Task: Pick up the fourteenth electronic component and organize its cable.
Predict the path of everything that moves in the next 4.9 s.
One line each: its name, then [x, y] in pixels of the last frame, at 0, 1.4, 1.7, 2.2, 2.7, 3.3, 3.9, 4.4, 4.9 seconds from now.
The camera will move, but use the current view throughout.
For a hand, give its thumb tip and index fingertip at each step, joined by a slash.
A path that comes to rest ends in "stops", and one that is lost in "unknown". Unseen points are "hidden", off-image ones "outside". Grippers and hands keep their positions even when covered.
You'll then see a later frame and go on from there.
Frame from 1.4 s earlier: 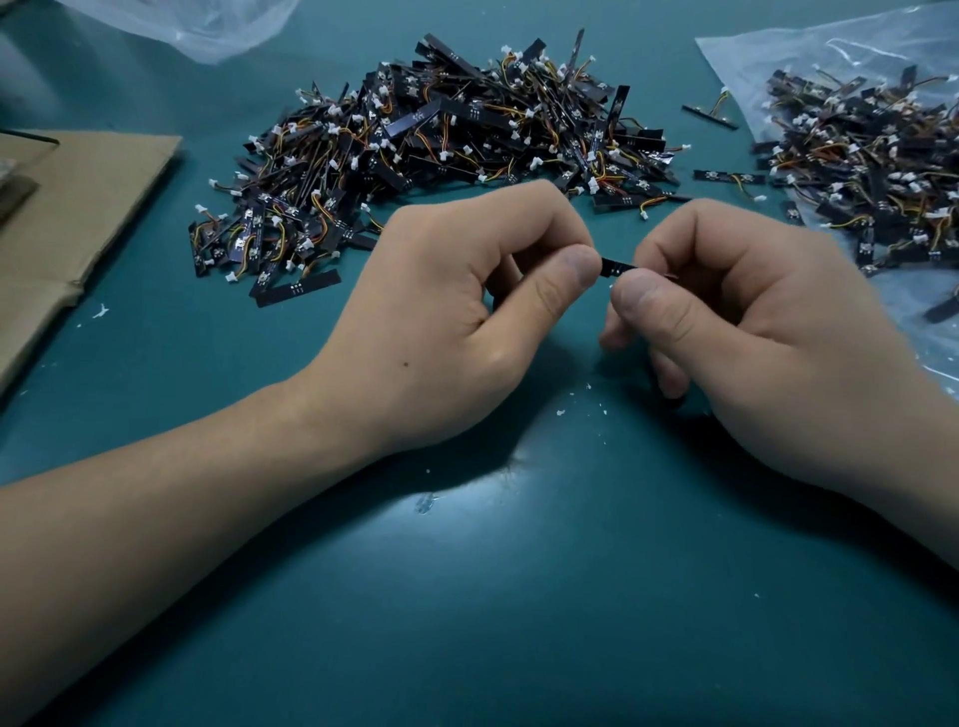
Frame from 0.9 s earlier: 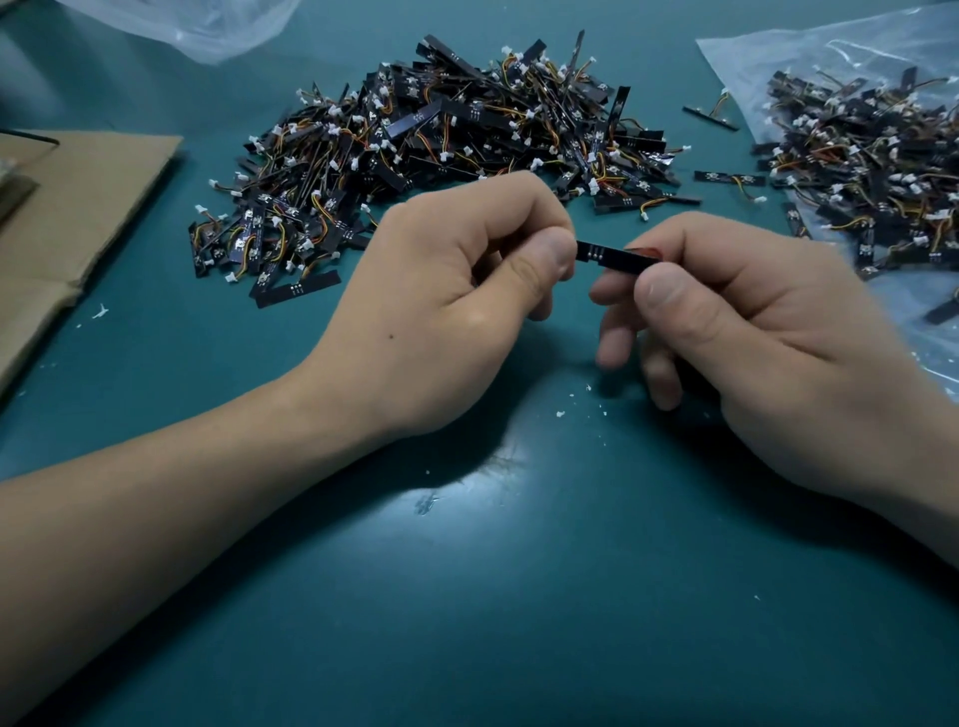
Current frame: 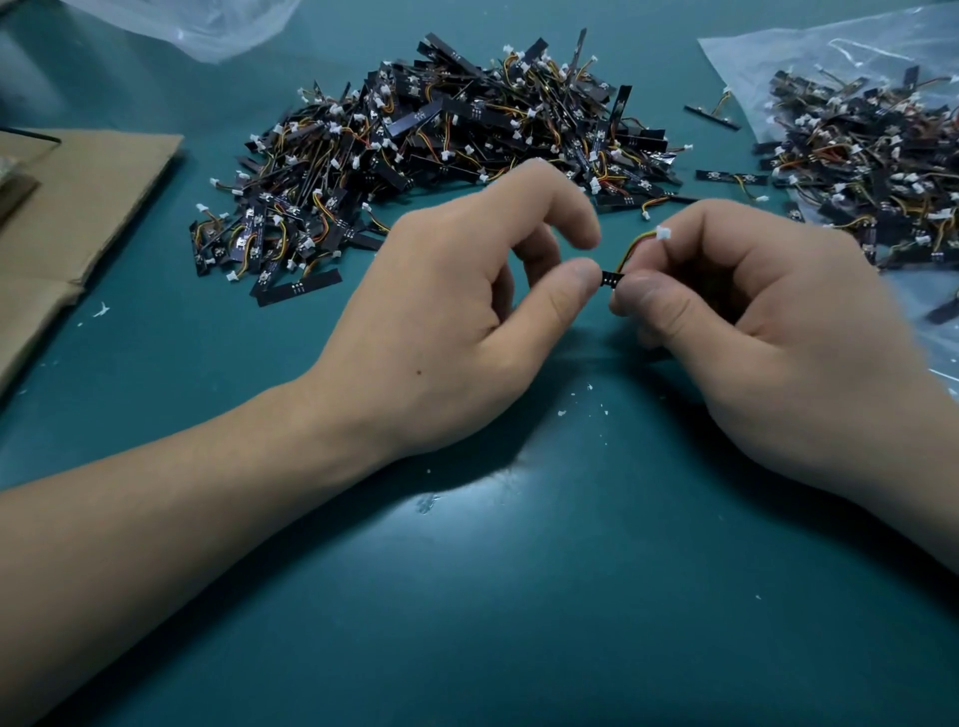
black circuit strip with wire and white plug: [611, 279] [618, 288] [617, 296] [611, 287] [608, 305] hidden hidden hidden hidden
black circuit strip with wire and white plug: hidden hidden hidden hidden hidden hidden [596, 297] [587, 307] [611, 268]
left hand: [581, 262]/[575, 262] [590, 265]/[585, 262] [590, 273]/[585, 274] [582, 264]/[577, 272] [576, 267]/[587, 238] [477, 300]/[575, 251] [561, 287]/[600, 231] [568, 242]/[583, 266] [583, 266]/[576, 276]
right hand: [625, 277]/[630, 294] [612, 311]/[635, 315] [606, 318]/[628, 324] [602, 306]/[630, 322] [611, 322]/[684, 386] [608, 328]/[592, 333] [611, 303]/[607, 319] [607, 311]/[601, 339] [642, 263]/[635, 270]

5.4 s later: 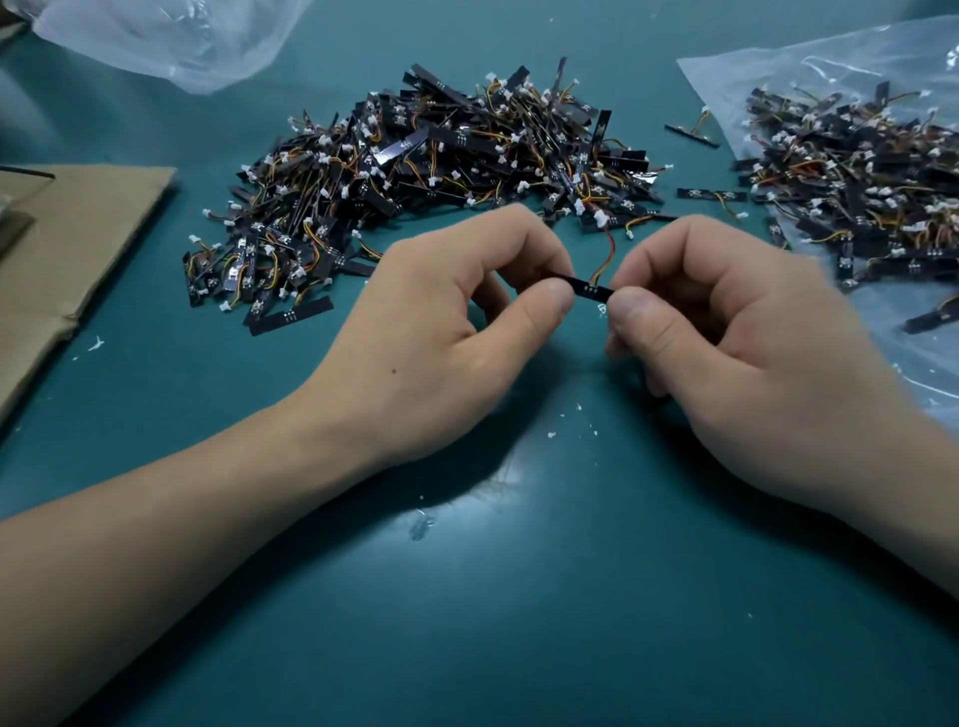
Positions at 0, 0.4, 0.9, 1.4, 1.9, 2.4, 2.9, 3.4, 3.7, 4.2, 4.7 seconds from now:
black circuit strip with wire and white plug: [592, 291] [586, 309] [587, 314] [589, 324] [575, 340] [582, 343] [547, 274] [538, 274] [541, 274] [536, 275] [664, 146]
left hand: [563, 288]/[567, 295] [557, 298]/[567, 310] [565, 304]/[570, 315] [566, 313]/[590, 309] [568, 347]/[576, 331] [570, 343]/[571, 329] [531, 272]/[545, 270] [522, 274]/[524, 263] [525, 271]/[524, 263] [512, 273]/[516, 264] [487, 241]/[484, 183]
right hand: [615, 296]/[619, 307] [594, 332]/[608, 334] [594, 338]/[609, 338] [594, 342]/[608, 341] [587, 358]/[598, 362] [608, 356]/[609, 367] [558, 274]/[567, 286] [550, 286]/[558, 284] [554, 283]/[561, 286] [551, 280]/[561, 294] [643, 184]/[629, 253]

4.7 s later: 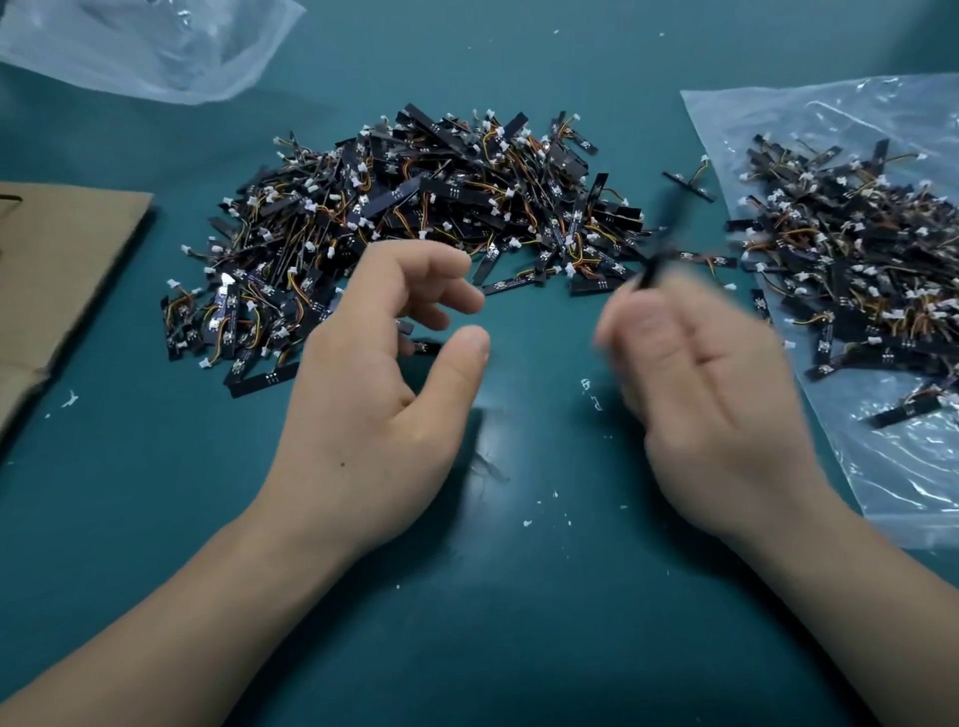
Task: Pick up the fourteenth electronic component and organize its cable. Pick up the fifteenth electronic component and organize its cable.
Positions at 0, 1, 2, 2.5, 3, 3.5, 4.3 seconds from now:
black circuit strip with wire and white plug: hidden hidden hidden hidden [497, 321] [528, 359] [535, 361]
left hand: [475, 333]/[473, 274] [498, 364]/[519, 365] [489, 363]/[506, 350] [485, 363]/[510, 367] [491, 365]/[510, 371] [507, 355]/[520, 336] [523, 364]/[512, 367]
right hand: [632, 294]/[614, 359] [544, 349]/[619, 247] [547, 372]/[550, 308] [563, 366]/[539, 349] [568, 366]/[563, 329] [555, 365]/[571, 334] [565, 340]/[563, 384]

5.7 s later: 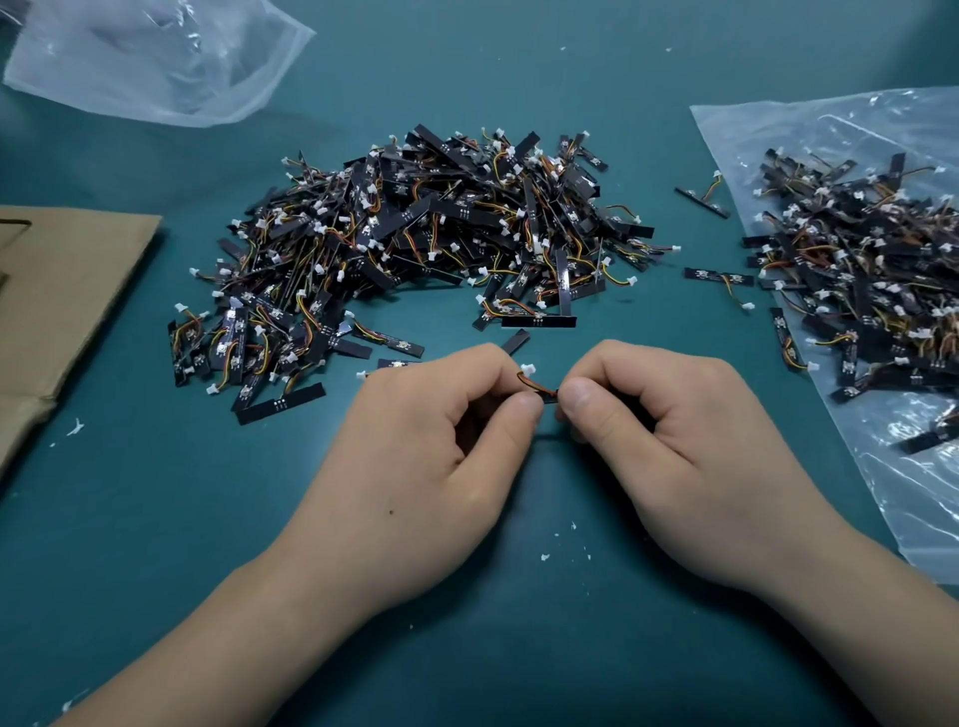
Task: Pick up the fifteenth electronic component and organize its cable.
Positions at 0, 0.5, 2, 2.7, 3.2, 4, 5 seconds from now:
black circuit strip with wire and white plug: [548, 396] [549, 398] [547, 403] [546, 401] [556, 423] hidden hidden
black circuit strip with wire and white plug: [514, 343] [514, 343] [514, 343] [514, 343] [514, 343] [498, 384] [506, 454]
left hand: [535, 396]/[524, 434] [534, 394]/[525, 431] [532, 398]/[515, 434] [531, 392]/[513, 430] [538, 390]/[527, 425] [461, 383]/[515, 363] [469, 402]/[530, 394]
right hand: [572, 381]/[577, 425] [575, 384]/[576, 429] [567, 397]/[569, 434] [566, 393]/[562, 420] [565, 428]/[627, 474] [553, 418]/[542, 388] [523, 453]/[532, 456]

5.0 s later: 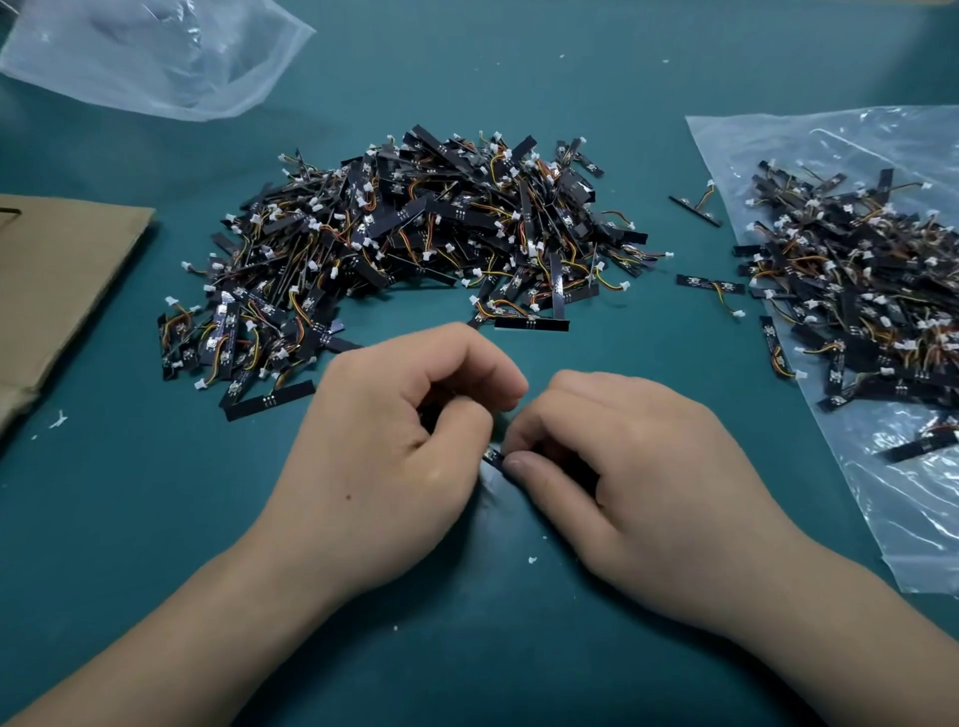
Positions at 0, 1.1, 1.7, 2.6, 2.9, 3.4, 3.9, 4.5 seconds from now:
black circuit strip with wire and white plug: [496, 457] [532, 371] [551, 401] [547, 403] [539, 394] [541, 398] [535, 402] [537, 405]
left hand: [460, 404]/[522, 396] [507, 365]/[520, 396] [473, 338]/[541, 374] [523, 392]/[518, 442] [523, 391]/[523, 434] [521, 392]/[514, 436] [508, 395]/[511, 439] [512, 395]/[515, 438]
right hand: [514, 456]/[523, 459] [555, 391]/[557, 410] [585, 389]/[614, 477] [566, 393]/[567, 458] [563, 387]/[562, 448] [560, 392]/[560, 451] [559, 396]/[560, 459] [561, 410]/[550, 459]

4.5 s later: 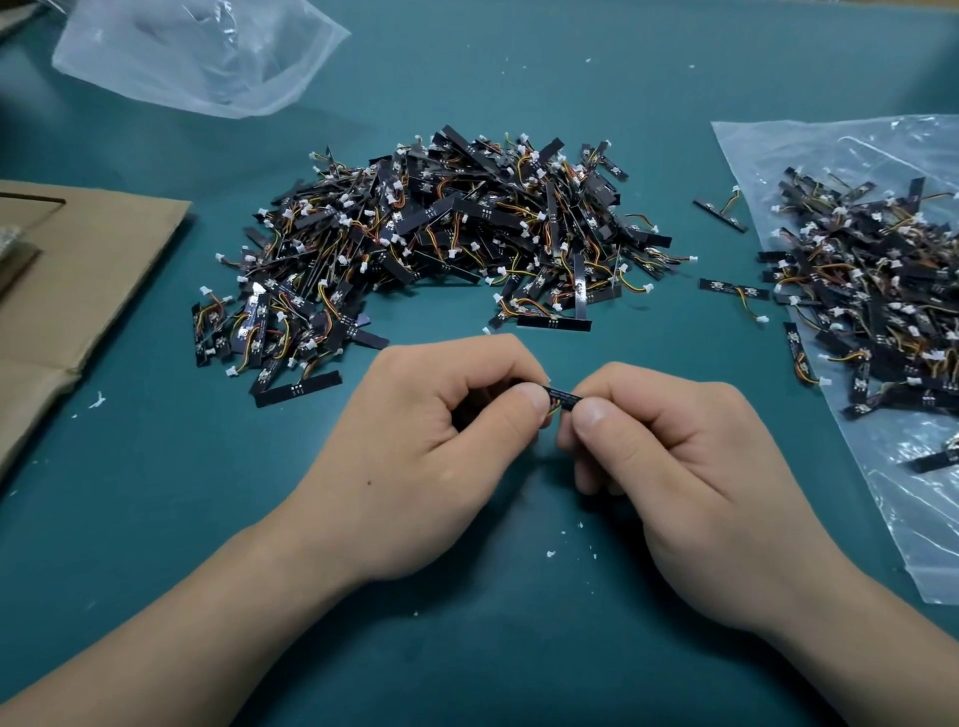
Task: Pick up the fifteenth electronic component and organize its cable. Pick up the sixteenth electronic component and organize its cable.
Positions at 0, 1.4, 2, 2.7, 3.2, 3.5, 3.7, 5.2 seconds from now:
black circuit strip with wire and white plug: hidden hidden [521, 399] [565, 386] [551, 357] [542, 353] [503, 315] [565, 353]
black circuit strip with wire and white plug: hidden hidden hidden hidden [568, 376] [514, 387] hidden hidden
left hand: [536, 387]/[538, 430] [532, 393]/[540, 429] [492, 396]/[550, 372] [548, 390]/[552, 380] [542, 346]/[538, 356] [512, 321]/[518, 344] [484, 290]/[495, 319] [553, 385]/[545, 245]
right hand: [585, 403]/[572, 452] [574, 430]/[602, 496] [583, 399]/[558, 363] [586, 381]/[578, 395] [600, 366]/[587, 398] [604, 367]/[558, 360] [594, 378]/[561, 364] [596, 378]/[581, 424]

